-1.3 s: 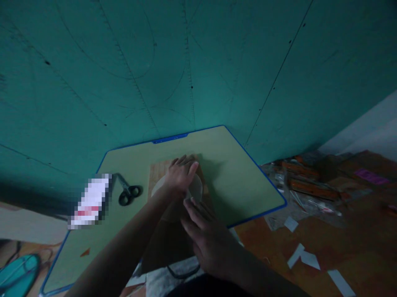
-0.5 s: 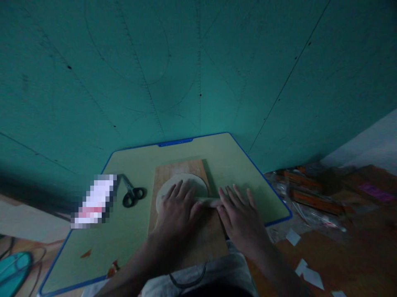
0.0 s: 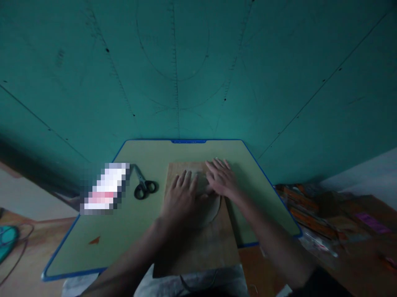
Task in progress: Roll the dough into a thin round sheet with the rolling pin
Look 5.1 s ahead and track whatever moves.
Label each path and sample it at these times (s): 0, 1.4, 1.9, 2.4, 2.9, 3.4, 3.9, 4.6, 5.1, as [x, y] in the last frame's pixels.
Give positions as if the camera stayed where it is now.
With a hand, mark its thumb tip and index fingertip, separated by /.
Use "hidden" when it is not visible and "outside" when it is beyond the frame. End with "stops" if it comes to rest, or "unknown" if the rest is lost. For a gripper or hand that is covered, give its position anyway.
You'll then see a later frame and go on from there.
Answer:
wooden rolling pin: [205, 190] [210, 196] [196, 195] [212, 201] [183, 182] [199, 205] [187, 195] [259, 197] [271, 211]
round sheet of dough: [195, 200] [195, 200] [195, 200] [195, 200] [195, 200] [195, 200] [195, 200] [191, 199] [194, 209]
left hand: [204, 194]/[197, 177] [204, 227]/[209, 203] [192, 196]/[187, 183] [200, 222]/[211, 205] [159, 196]/[155, 182] [144, 212]/[149, 196] [130, 210]/[140, 200] [210, 193]/[200, 178] [218, 224]/[216, 193]
right hand: [207, 171]/[205, 161] [207, 178]/[201, 171] [202, 172]/[197, 163] [216, 198]/[216, 177] [183, 164]/[186, 158] [204, 217]/[202, 191] [175, 207]/[172, 189] [264, 206]/[258, 195] [275, 221]/[267, 210]

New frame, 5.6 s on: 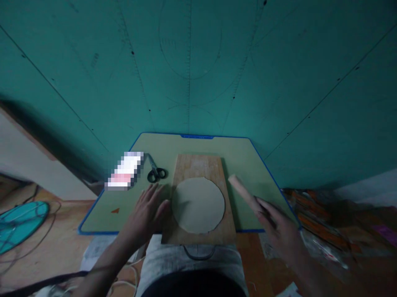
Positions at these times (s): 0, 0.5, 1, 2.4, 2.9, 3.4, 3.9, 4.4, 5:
wooden rolling pin: [253, 204] [201, 210] [200, 188] [196, 175] [198, 190] [197, 184] [206, 207] [204, 200] [202, 194]
left hand: [168, 203]/[169, 187] [151, 206]/[158, 191] [166, 208]/[157, 186] [182, 218]/[158, 185] [152, 212]/[152, 193] [156, 214]/[161, 209] [212, 271]/[220, 249] [218, 270]/[225, 238] [219, 268]/[223, 237]
right hand: [257, 210]/[250, 199] [188, 222]/[188, 197] [184, 180]/[189, 167] [184, 163]/[190, 154] [180, 197]/[186, 174] [181, 183]/[184, 171] [190, 213]/[190, 208] [177, 198]/[181, 179] [176, 190]/[182, 172]

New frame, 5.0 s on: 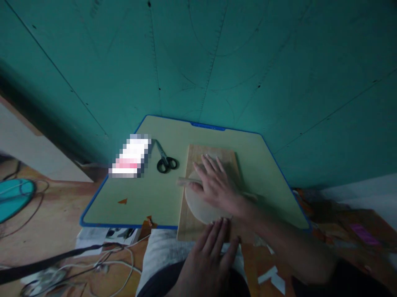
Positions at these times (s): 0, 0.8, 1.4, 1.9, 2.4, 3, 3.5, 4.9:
wooden rolling pin: [216, 189] [212, 174] [211, 168] [209, 163] [214, 172] [218, 165] [238, 171] [234, 176]
left hand: [232, 264]/[238, 235] [231, 264]/[237, 235] [225, 260]/[237, 234] [225, 259]/[235, 234] [208, 238]/[202, 206] [205, 235]/[203, 206] [212, 201]/[207, 177] [150, 195]/[164, 205]
right hand: [188, 182]/[194, 163] [187, 166]/[195, 151] [185, 164]/[191, 151] [188, 157]/[192, 149] [198, 169]/[199, 155] [207, 164]/[208, 158] [228, 163]/[228, 161] [223, 165]/[222, 167]

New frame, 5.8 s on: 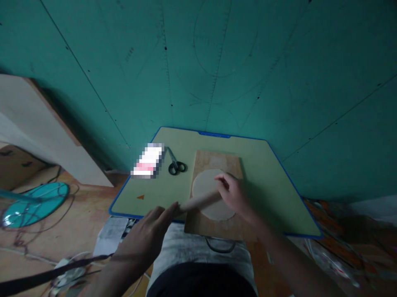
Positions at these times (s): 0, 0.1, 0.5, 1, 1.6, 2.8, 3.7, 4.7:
wooden rolling pin: [202, 200] [199, 201] [202, 191] [199, 189] [202, 172] [208, 196] [205, 192] [216, 175]
left hand: [159, 221]/[176, 206] [161, 216]/[176, 203] [187, 191]/[181, 175] [184, 182]/[180, 168] [200, 152]/[194, 145] [195, 169]/[197, 159] [223, 166]/[219, 154] [231, 170]/[229, 156]
right hand: [219, 181]/[214, 181] [217, 187]/[209, 185] [211, 176]/[207, 167] [206, 177]/[205, 167] [213, 159]/[217, 153] [217, 217]/[233, 189] [223, 221]/[249, 193] [271, 216]/[271, 203]

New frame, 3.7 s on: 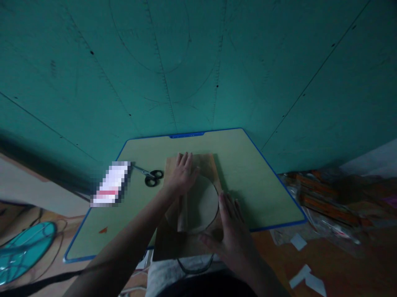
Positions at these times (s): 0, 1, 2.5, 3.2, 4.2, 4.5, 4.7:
wooden rolling pin: [184, 200] [193, 179] [178, 175] [134, 190] [187, 226] [195, 227] [204, 210]
round sheet of dough: [193, 204] [193, 204] [193, 201] [193, 201] [195, 195] stops
left hand: [197, 168]/[193, 155] [207, 170]/[202, 155] [175, 186]/[177, 179] [144, 195]/[147, 185] [188, 227]/[192, 213] [187, 199]/[189, 186] [205, 180]/[200, 170]
right hand: [203, 230]/[223, 194] [251, 212]/[252, 196] [213, 194]/[211, 187] [214, 180]/[210, 184] [218, 248]/[208, 229] [222, 251]/[216, 230] [234, 223]/[227, 206]

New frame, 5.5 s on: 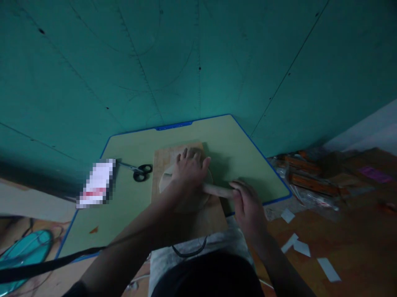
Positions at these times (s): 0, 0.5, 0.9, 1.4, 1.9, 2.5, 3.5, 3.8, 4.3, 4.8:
wooden rolling pin: [203, 187] [204, 196] [206, 175] [205, 180] [201, 185] [196, 180] [188, 154] [187, 158] [188, 153] [192, 160]
left hand: [208, 160]/[202, 157] [195, 191]/[191, 175] [197, 172]/[193, 164] [200, 184]/[197, 171] [194, 192]/[191, 175] [188, 218]/[199, 202] [207, 230]/[209, 205] [207, 229]/[208, 205] [196, 226]/[204, 218] [155, 219]/[164, 213]
right hand: [234, 192]/[226, 184] [231, 196]/[225, 186] [223, 160]/[219, 159] [208, 162]/[205, 153] [203, 177]/[199, 164] [193, 165]/[188, 157] [183, 146]/[183, 143] [181, 152]/[182, 150] [176, 145]/[180, 146] [179, 164]/[179, 159]

